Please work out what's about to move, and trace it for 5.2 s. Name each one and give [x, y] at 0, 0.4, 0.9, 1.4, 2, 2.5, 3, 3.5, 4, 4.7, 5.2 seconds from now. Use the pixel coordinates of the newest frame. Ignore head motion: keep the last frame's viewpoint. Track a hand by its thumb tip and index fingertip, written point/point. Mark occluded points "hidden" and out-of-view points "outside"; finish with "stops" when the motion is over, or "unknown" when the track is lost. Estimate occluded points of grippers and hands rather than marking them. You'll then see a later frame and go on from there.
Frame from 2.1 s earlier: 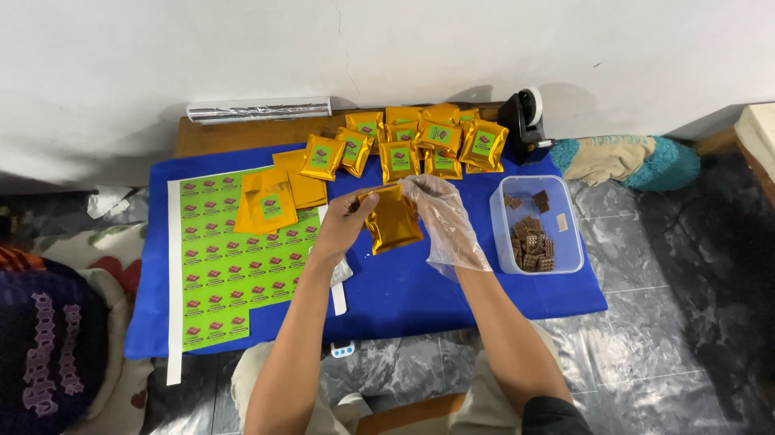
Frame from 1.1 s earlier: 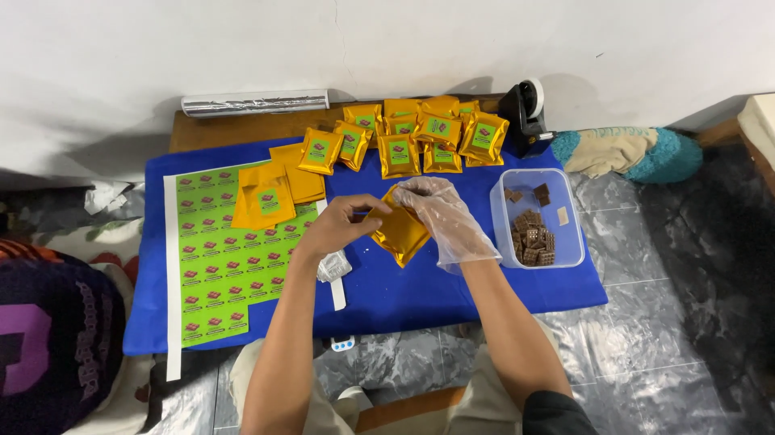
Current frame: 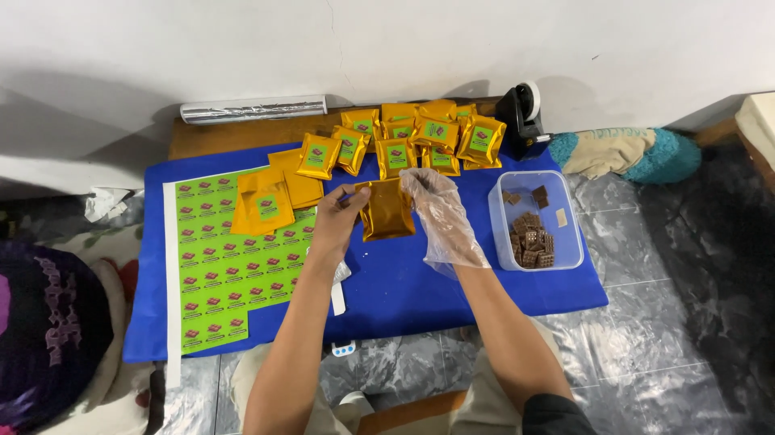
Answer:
gold foil pouch: [387, 210] [392, 211] [391, 212] [393, 212] [396, 242] [394, 239] [377, 202] [377, 200] [377, 190] stops
left hand: [370, 190]/[372, 194] [371, 191]/[370, 196] [364, 186]/[368, 198] [369, 196]/[363, 176] [376, 229]/[394, 221] [377, 234]/[391, 211] [361, 209]/[366, 180] [364, 207]/[366, 177] [359, 198]/[360, 170] stops
right hand: [402, 177]/[400, 181] [406, 172]/[403, 177] [404, 173]/[402, 177] [403, 174]/[400, 179] [388, 196]/[384, 202] [384, 207]/[380, 213] [395, 176]/[398, 179] [381, 184]/[384, 201] [558, 119]/[547, 134] [548, 127]/[554, 125] [543, 131]/[547, 128]

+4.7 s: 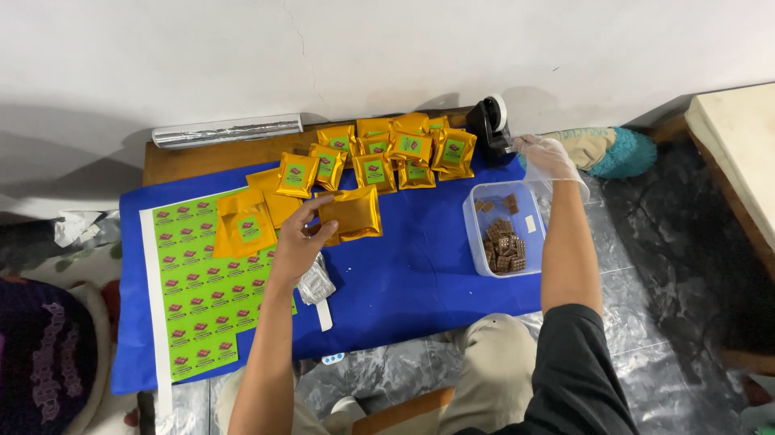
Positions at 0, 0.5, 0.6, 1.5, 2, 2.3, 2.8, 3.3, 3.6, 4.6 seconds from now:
right hand: [513, 141]/[519, 137] [509, 144]/[512, 140] [506, 145]/[510, 140] [523, 174]/[530, 165] [532, 158]/[547, 156] [508, 161]/[529, 158] [510, 172]/[510, 168] [506, 163]/[513, 169] [506, 162]/[513, 170] [458, 164]/[460, 165]

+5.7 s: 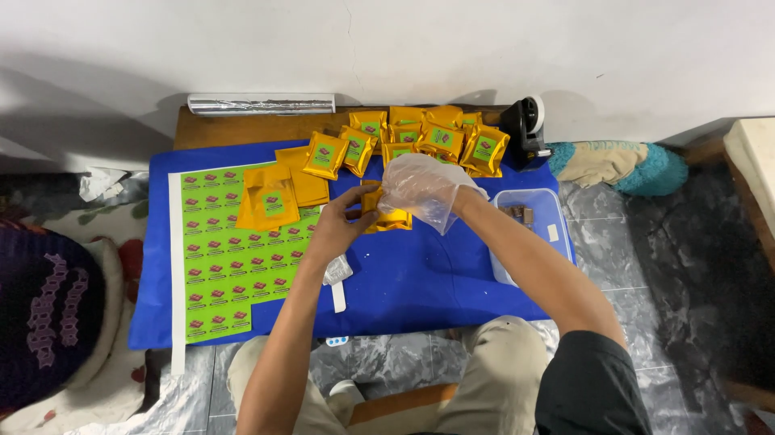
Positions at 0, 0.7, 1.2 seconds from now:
gold foil pouch: [386, 210] [384, 212] [359, 197]
left hand: [378, 214]/[380, 184] [372, 206]/[377, 188] [343, 192]/[349, 177]
right hand: [383, 197]/[394, 199] [378, 195]/[388, 201] [406, 203]/[423, 198]

